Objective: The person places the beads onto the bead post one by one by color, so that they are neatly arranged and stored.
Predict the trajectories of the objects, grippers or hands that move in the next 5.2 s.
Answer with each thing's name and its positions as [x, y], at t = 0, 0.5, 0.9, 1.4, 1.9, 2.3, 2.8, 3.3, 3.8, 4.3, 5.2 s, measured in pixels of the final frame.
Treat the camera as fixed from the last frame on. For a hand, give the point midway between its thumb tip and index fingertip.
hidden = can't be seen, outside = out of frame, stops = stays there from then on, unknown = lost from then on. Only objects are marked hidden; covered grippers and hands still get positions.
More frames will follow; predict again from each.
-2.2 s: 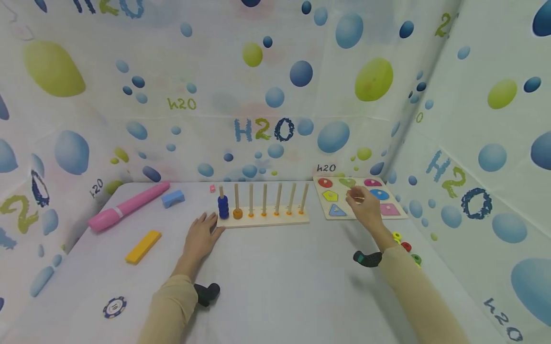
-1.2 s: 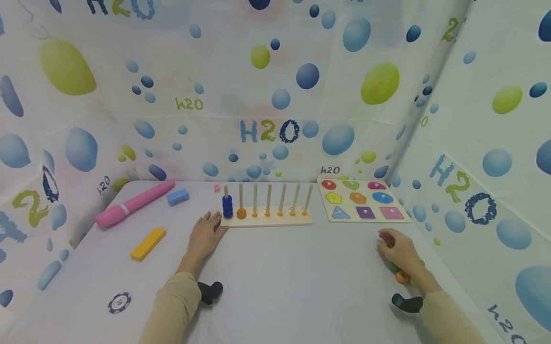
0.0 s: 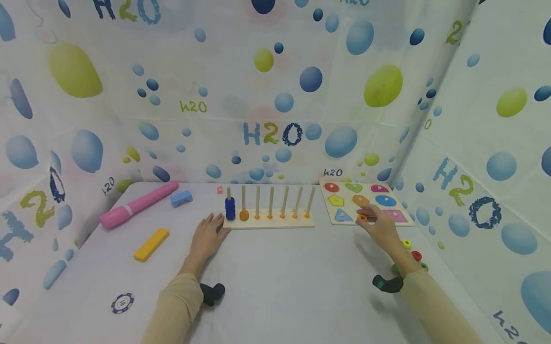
orange bead: [362, 217] [319, 192] [282, 185] [250, 184] [243, 182] [243, 185] [243, 210] stops
right hand: [351, 213] [307, 188] [271, 182] [237, 181] [230, 180] [231, 182] [256, 174] [312, 178] [355, 217] [395, 250] [398, 266]

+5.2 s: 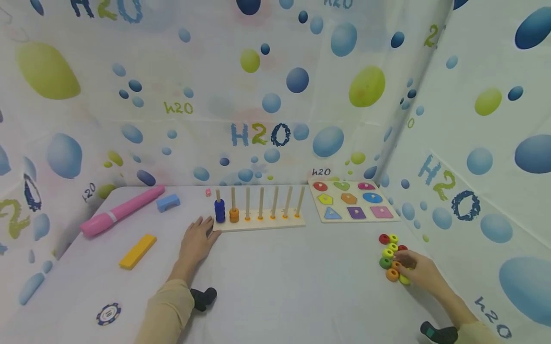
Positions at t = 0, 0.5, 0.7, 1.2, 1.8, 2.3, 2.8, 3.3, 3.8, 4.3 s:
orange bead: [397, 265] [388, 249] [374, 241] [333, 214] [273, 196] [235, 185] [231, 187] [233, 207] stops
right hand: [387, 262] [381, 245] [367, 236] [327, 209] [266, 191] [229, 183] [224, 181] [231, 181] [257, 188] [297, 204]

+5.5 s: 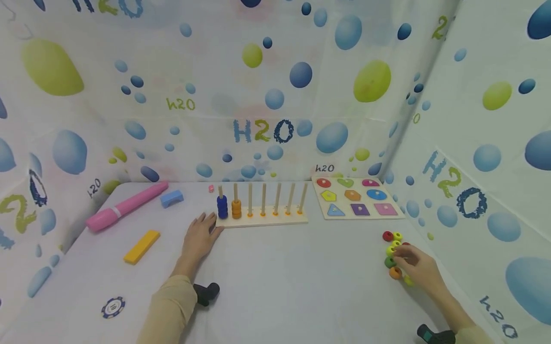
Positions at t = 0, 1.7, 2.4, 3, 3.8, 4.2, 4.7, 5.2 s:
orange bead: [395, 273] [344, 233] [276, 198] [239, 184] [236, 198] stops
right hand: [387, 254] [334, 231] [267, 195] [231, 181] [231, 181] [260, 176] [315, 189] [355, 215]

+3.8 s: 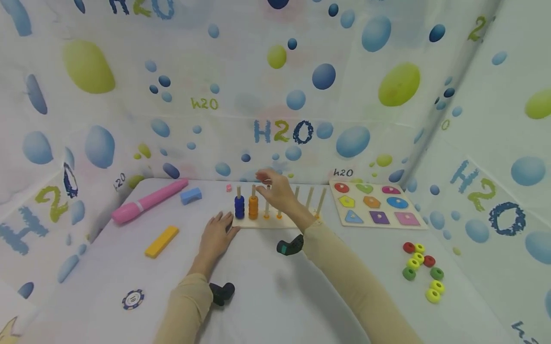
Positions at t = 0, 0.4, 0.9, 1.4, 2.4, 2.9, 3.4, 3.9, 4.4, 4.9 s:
red bead: [408, 247] [408, 247] [408, 247] [408, 247] [409, 246] [405, 241] [374, 216] [327, 183] [278, 184] [269, 182]
right hand: [250, 181] [279, 178] [334, 194] [375, 222] [400, 243] [396, 238] [365, 212] [321, 180] [271, 180] [261, 180]

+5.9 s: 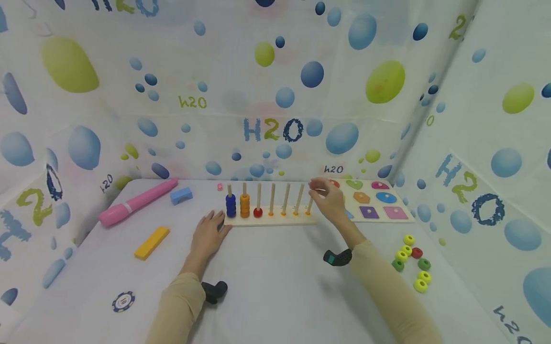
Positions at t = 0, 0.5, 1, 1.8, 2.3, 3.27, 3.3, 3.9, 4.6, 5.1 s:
red bead: [417, 252] [417, 252] [417, 252] [417, 251] [407, 239] [311, 186] [307, 186] [262, 181] [258, 207] [258, 207]
right hand: [304, 186] [353, 211] [403, 233] [409, 249] [399, 233] [302, 182] [299, 181] [254, 177] [252, 177] [262, 177]

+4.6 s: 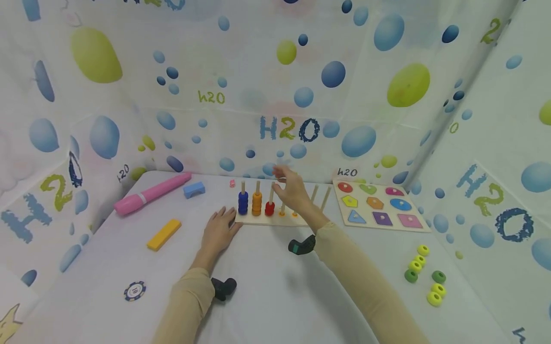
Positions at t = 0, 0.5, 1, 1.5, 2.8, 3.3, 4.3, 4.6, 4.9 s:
green bead: [438, 277] [438, 277] [438, 277] [438, 277] [438, 277] [440, 275] [331, 192] [304, 184] [292, 184]
right hand: [266, 176] [277, 176] [336, 181] [387, 217] [429, 265] [432, 263] [321, 186] [295, 181] [282, 180]

